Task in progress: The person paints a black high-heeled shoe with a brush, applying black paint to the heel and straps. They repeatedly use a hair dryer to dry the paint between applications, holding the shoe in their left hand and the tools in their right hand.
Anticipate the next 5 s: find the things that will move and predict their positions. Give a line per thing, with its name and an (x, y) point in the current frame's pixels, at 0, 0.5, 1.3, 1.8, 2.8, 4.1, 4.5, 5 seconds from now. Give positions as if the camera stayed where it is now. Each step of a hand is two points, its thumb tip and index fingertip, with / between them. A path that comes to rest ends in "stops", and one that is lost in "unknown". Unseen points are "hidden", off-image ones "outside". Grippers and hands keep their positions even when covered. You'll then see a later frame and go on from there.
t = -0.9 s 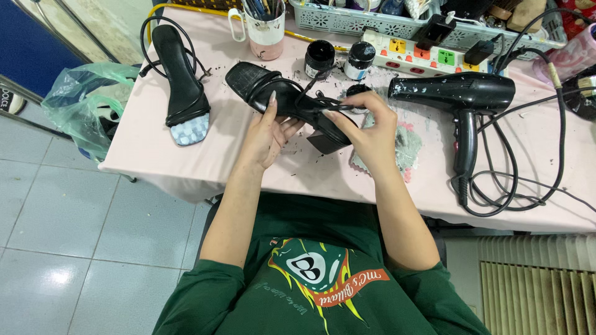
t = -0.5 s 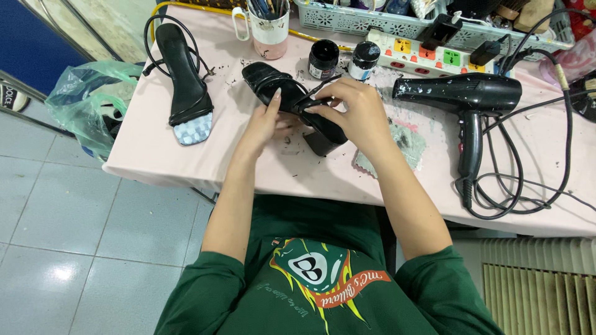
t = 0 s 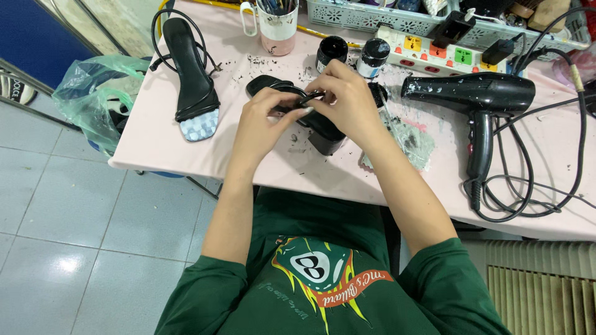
thin paintbrush: (399, 142) (399, 135) (431, 97) (437, 91) (360, 122) (359, 126) (417, 128) (388, 135)
left hand: (304, 111)/(297, 96) (293, 99)/(292, 89) (288, 99)/(287, 98) (309, 98)/(302, 95) (305, 92)/(301, 93) (305, 93)/(302, 95) (304, 94)/(301, 94) (308, 97)/(301, 95)
right hand: (312, 104)/(310, 89) (388, 115)/(403, 111) (439, 107)/(436, 99) (435, 86)/(428, 88) (351, 117)/(350, 119) (348, 122)/(346, 122) (393, 119)/(390, 116) (414, 146)/(395, 133)

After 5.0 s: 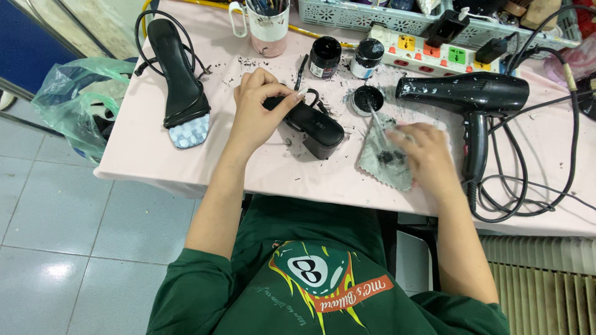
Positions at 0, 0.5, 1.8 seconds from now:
black block-heel sandal with black toe: (296, 113) (296, 111) (285, 107)
black hair dryer: (474, 101) (477, 99) (392, 104)
right hand: (410, 147)/(391, 134) (465, 127)/(481, 127) (397, 134)/(405, 126)

